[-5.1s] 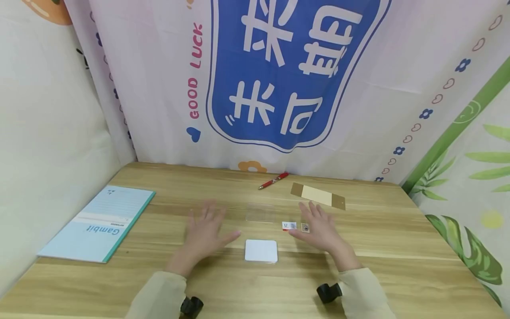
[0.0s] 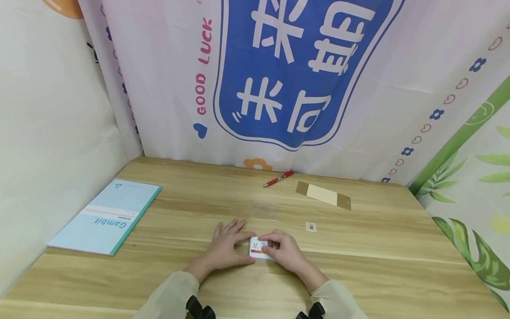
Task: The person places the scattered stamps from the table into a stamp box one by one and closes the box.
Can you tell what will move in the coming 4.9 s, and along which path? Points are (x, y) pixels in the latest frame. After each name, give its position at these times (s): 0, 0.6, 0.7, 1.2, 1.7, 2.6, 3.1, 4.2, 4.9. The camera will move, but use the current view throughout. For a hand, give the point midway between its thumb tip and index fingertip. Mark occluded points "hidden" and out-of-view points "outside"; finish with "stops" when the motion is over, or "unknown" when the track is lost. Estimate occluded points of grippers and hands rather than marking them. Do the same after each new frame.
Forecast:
right hand: (254, 244) (253, 244) (253, 244) (262, 233) (296, 219) (305, 224) stops

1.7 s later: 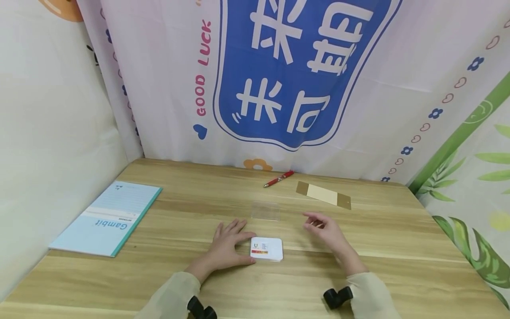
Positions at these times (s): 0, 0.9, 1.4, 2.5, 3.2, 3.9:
right hand: (296, 219) (305, 224) stops

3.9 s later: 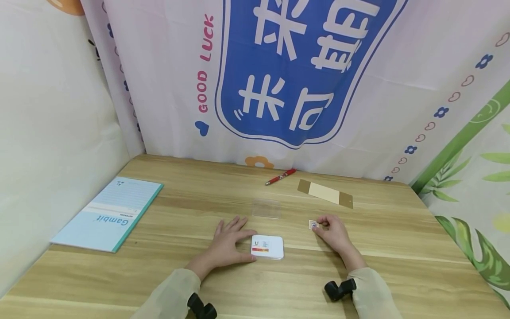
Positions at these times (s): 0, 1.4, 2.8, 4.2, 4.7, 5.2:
small beige stamp with dark picture: (313, 225) (312, 225) (283, 234) (278, 245) stops
right hand: (308, 225) (306, 222) (276, 231) (270, 244) (269, 244) (276, 237)

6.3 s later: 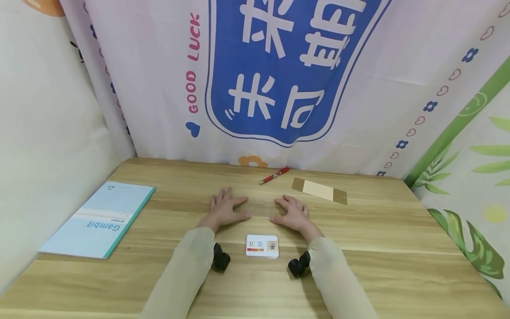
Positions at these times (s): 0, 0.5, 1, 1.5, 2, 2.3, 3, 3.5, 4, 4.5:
clear plastic box lid: (261, 208) (262, 209) (237, 222) (231, 224) (232, 223) (235, 222) (252, 224) (260, 235) (263, 244) (262, 246)
left hand: (242, 206) (242, 208) (235, 208) (219, 220) (220, 226) (222, 223) (235, 224) (244, 232) (245, 239) (243, 244)
right hand: (265, 208) (266, 208) (263, 213) (259, 212) (259, 214) (260, 214) (261, 219) (265, 229) (268, 241) (267, 246)

